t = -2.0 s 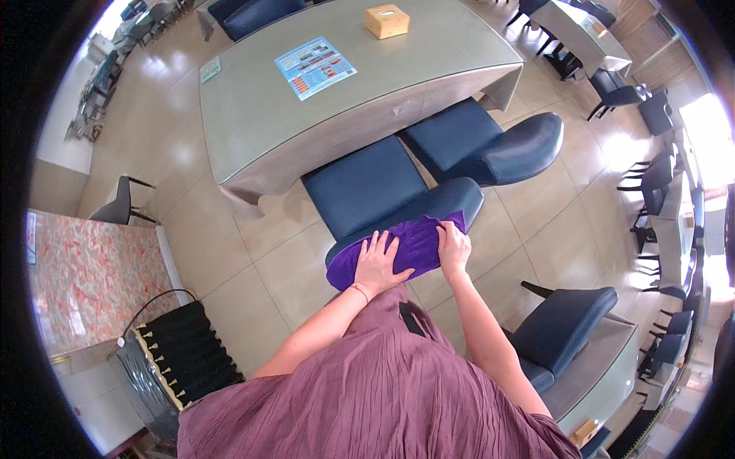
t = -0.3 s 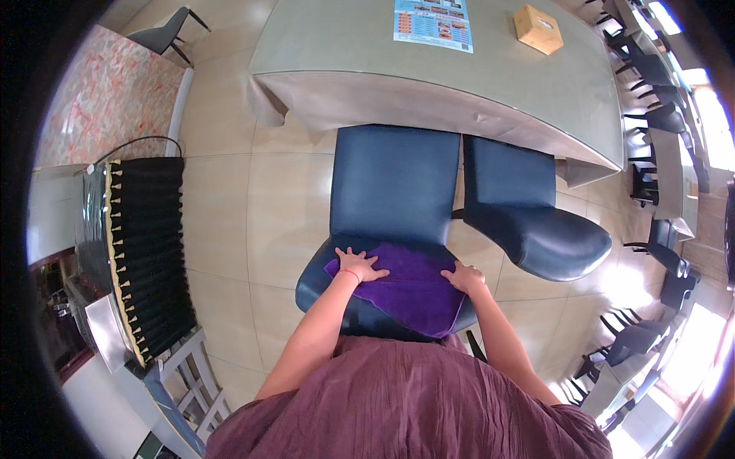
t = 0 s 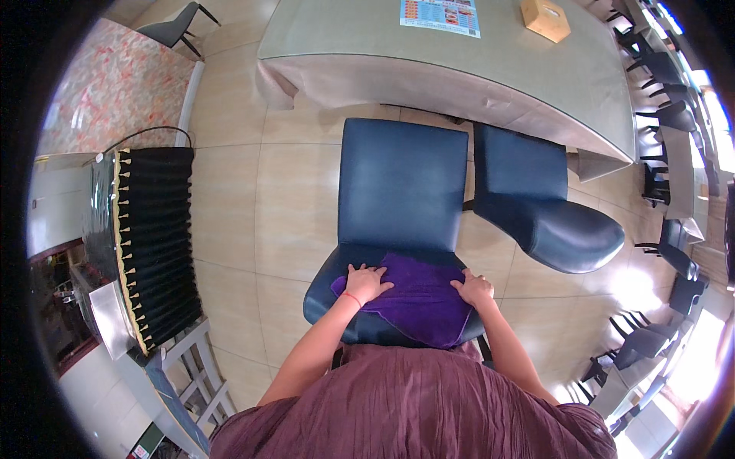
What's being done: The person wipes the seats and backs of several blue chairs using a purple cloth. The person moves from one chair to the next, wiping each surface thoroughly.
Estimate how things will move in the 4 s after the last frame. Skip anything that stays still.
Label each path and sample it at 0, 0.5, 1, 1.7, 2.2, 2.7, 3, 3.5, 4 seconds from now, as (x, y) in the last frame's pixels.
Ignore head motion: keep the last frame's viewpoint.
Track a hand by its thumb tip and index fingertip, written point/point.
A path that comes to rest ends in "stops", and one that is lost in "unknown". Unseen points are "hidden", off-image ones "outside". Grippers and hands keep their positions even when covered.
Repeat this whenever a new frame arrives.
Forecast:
purple cloth: (416, 296) (407, 234) (399, 206) (389, 177) (365, 167) (371, 199) (389, 122) (428, 188) (417, 136)
left hand: (392, 286)/(381, 267) (339, 224)/(340, 234) (346, 222)/(339, 208) (386, 185)/(385, 166) (352, 182)/(348, 164) (354, 213)/(354, 194) (385, 125)/(382, 111) (421, 206)/(428, 187) (408, 149)/(407, 128)
right hand: (451, 281)/(466, 271) (482, 230)/(485, 236) (447, 245)/(450, 233) (397, 188)/(394, 170) (361, 181)/(357, 167) (371, 213)/(363, 198) (399, 126)/(400, 118) (433, 203)/(436, 185) (425, 142)/(427, 128)

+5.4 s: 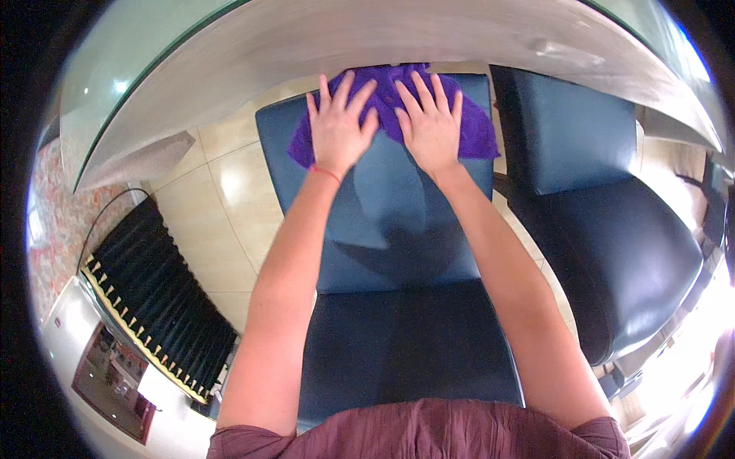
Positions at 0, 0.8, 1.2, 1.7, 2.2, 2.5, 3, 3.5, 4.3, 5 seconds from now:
purple cloth: (387, 109) (329, 184) (349, 239) (393, 254) (438, 256) (442, 284) (448, 300) (456, 269) (483, 358) (633, 376)
blue padded chair: (396, 262) (396, 262) (396, 262) (392, 236) (407, 230) (405, 248) (410, 264) (418, 241) (420, 226) (420, 226)
left hand: (370, 112)/(371, 83) (296, 199)/(299, 189) (325, 269)/(335, 267) (372, 288)/(371, 271) (405, 286)/(408, 259) (405, 300)/(406, 272) (412, 308)/(412, 284) (412, 275)/(406, 263) (406, 343)/(409, 324) (630, 393)/(650, 373)
right hand: (396, 112)/(400, 84) (287, 213)/(282, 193) (325, 280)/(313, 268) (421, 281)/(413, 263) (471, 272)/(467, 261) (469, 318)/(468, 307) (472, 340)/(470, 329) (485, 301)/(490, 294) (556, 356)/(564, 327) (641, 363)/(658, 346)

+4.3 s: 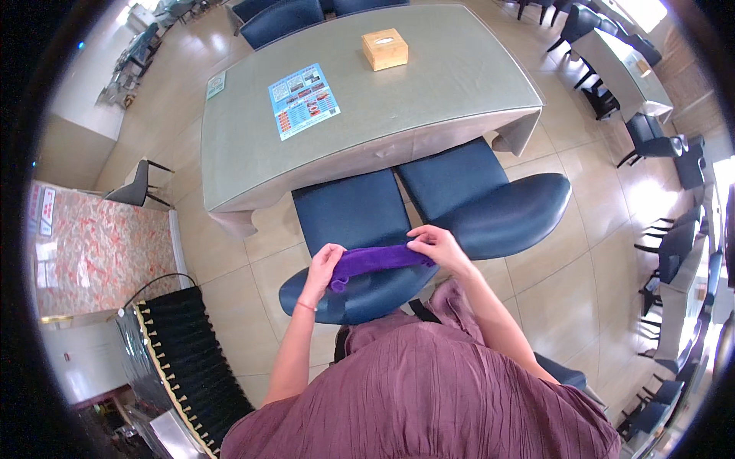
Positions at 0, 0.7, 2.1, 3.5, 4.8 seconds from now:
purple cloth: (379, 259) (506, 252) (511, 280) (508, 221) (510, 212)
left hand: (344, 252)/(347, 252) (480, 246)/(483, 228) (488, 277)/(496, 268) (492, 223)/(486, 202) (503, 213)/(488, 210)
right hand: (411, 246)/(411, 236) (537, 257)/(530, 233) (530, 280)/(530, 276) (532, 199)/(539, 183) (518, 193)/(524, 186)

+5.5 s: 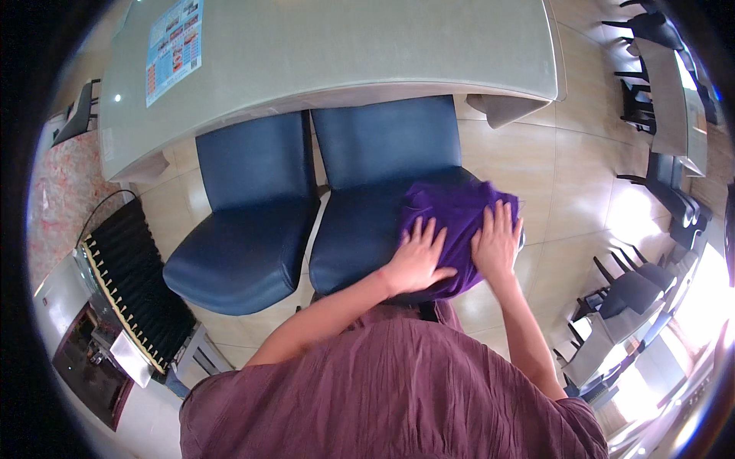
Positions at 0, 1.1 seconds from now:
purple cloth: (456, 229) (403, 235)
blue padded chair: (396, 195) (406, 229)
left hand: (451, 269)/(440, 227) (395, 252)/(382, 232)
right hand: (478, 231)/(488, 207) (423, 243)/(429, 226)

